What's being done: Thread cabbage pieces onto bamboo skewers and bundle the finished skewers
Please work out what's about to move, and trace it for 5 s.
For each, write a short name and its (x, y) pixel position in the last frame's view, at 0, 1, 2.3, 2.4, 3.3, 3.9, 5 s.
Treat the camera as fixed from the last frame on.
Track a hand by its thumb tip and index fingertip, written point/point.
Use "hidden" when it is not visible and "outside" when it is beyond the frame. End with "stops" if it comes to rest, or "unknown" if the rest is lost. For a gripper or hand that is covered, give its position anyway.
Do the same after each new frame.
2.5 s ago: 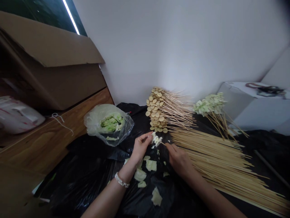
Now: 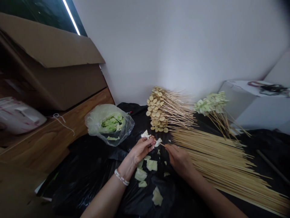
bamboo skewer with cabbage pieces: (160, 144) (158, 148) (167, 140) (171, 139) (226, 100) hidden (222, 103)
left hand: (154, 138)/(154, 137) (144, 131)/(150, 137) (139, 129)/(150, 130) (141, 129)/(150, 130) (142, 128)/(150, 131) (143, 128)/(151, 132) (144, 129)/(152, 133)
right hand: (169, 150)/(164, 149) (165, 152)/(164, 159) (172, 145)/(169, 150) (176, 144)/(171, 146) (227, 104)/(226, 100) unknown

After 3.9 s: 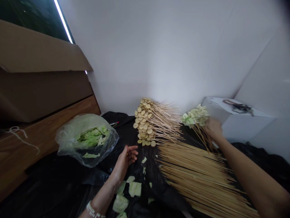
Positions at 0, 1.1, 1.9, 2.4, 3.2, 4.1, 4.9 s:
bamboo skewer with cabbage pieces: hidden (205, 119) (210, 122) stops
left hand: (128, 144)/(137, 148) (130, 145)/(138, 150) (133, 148)/(137, 150) (137, 151)/(140, 153) (146, 175)/(144, 174) (147, 172)/(147, 173) (147, 169)/(146, 169)

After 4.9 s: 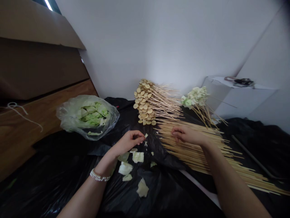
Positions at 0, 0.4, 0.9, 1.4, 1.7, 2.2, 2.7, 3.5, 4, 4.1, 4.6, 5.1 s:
bamboo skewer: (174, 131) (177, 132) (175, 132) (173, 132) (173, 139) (170, 137) (159, 136) (154, 133) (156, 137) stops
square pale cabbage piece: (138, 157) (138, 157) (138, 157) (138, 157) (138, 157) (138, 157) (138, 158) (143, 132) (149, 136) (151, 139) (151, 135) (150, 136)
left hand: (147, 139)/(146, 141) (147, 139)/(145, 141) (147, 140)/(145, 141) (148, 140)/(146, 142) (148, 140)/(146, 142) (148, 140)/(146, 142) (142, 154)/(142, 151) (143, 132)/(142, 129) (150, 141)/(146, 135) (151, 143)/(148, 137) (150, 139)/(150, 133) (151, 141)/(152, 135)
right hand: (173, 135)/(174, 138) (175, 135)/(177, 137) (174, 135)/(175, 135) (174, 138)/(173, 137) (178, 150)/(177, 150) (172, 136)/(171, 140) (161, 138)/(154, 139) (159, 137)/(152, 129) (155, 138)/(152, 132) (155, 138)/(152, 137) (152, 141)/(153, 138) (153, 141)/(151, 140)

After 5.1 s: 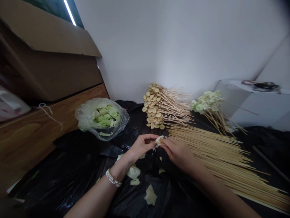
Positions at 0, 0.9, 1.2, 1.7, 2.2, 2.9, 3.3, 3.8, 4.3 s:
square pale cabbage piece: (159, 140) (153, 138) (150, 135) (151, 137) (152, 138) (151, 136) (151, 137) (149, 136) (153, 137)
left hand: (160, 146)/(161, 139) (156, 138)/(154, 137) (154, 135)/(152, 133) (156, 137)/(154, 135) (157, 140)/(154, 138) (156, 138)/(152, 136) (155, 136)/(151, 135) (149, 133)/(149, 129) (155, 137)/(157, 132)
right hand: (162, 146)/(159, 144) (162, 145)/(162, 139) (168, 143)/(163, 140) (167, 144)/(163, 138) (167, 145)/(162, 139) (168, 144)/(164, 141) (171, 143)/(168, 141) (166, 146)/(161, 139) (166, 147)/(162, 140)

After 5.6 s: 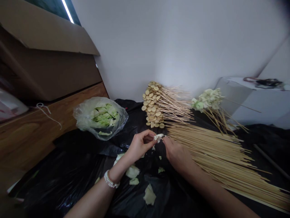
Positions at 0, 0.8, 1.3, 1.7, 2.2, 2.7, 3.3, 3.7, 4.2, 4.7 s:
small pale cabbage piece: hidden (141, 142) (141, 142) (141, 144) (144, 132) (146, 131) (149, 132) (153, 135) (152, 136) (152, 137)
left hand: (158, 141)/(157, 137) (144, 145)/(144, 142) (145, 141)/(144, 139) (140, 146)/(141, 143) (146, 134)/(146, 132) (149, 133)/(148, 131) (149, 134)/(147, 134) (153, 138)/(151, 137) (140, 149)/(138, 146) (136, 155)/(142, 148)

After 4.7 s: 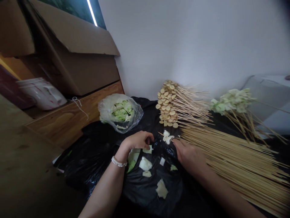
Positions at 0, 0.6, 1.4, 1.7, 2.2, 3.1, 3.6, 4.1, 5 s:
bamboo skewer: (172, 140) (168, 149) (174, 138) (174, 138) (175, 138) (173, 140) (173, 139) (177, 135) (174, 136)
square pale cabbage piece: (169, 139) (164, 147) (171, 137) (171, 136) (172, 136) (170, 138) (170, 137) (175, 133) (171, 136)
small pale cabbage piece: (166, 134) (161, 146) (167, 134) (167, 134) (167, 134) (167, 136) (167, 135) (170, 131) (167, 133)
light green cabbage piece: (148, 149) (155, 134) (159, 125) (160, 126) (164, 127) (165, 136) (165, 136) (168, 132) (165, 134)
jagged cabbage leaf piece: (162, 189) (162, 189) (162, 189) (162, 189) (162, 189) (162, 189) (154, 190) (157, 129) (158, 128)
left hand: (149, 149)/(155, 144) (157, 132)/(157, 132) (160, 128)/(158, 125) (160, 127)/(158, 126) (161, 130)/(159, 129) (154, 155)/(154, 156) (153, 203)/(162, 195) (157, 125)/(160, 124) (157, 128)/(158, 124)
right hand: (177, 146)/(173, 143) (174, 152)/(170, 152) (178, 142)/(175, 140) (178, 142)/(174, 139) (179, 142)/(175, 140) (179, 144)/(175, 142) (179, 143)/(175, 141) (182, 139)/(178, 137) (178, 142)/(174, 136)

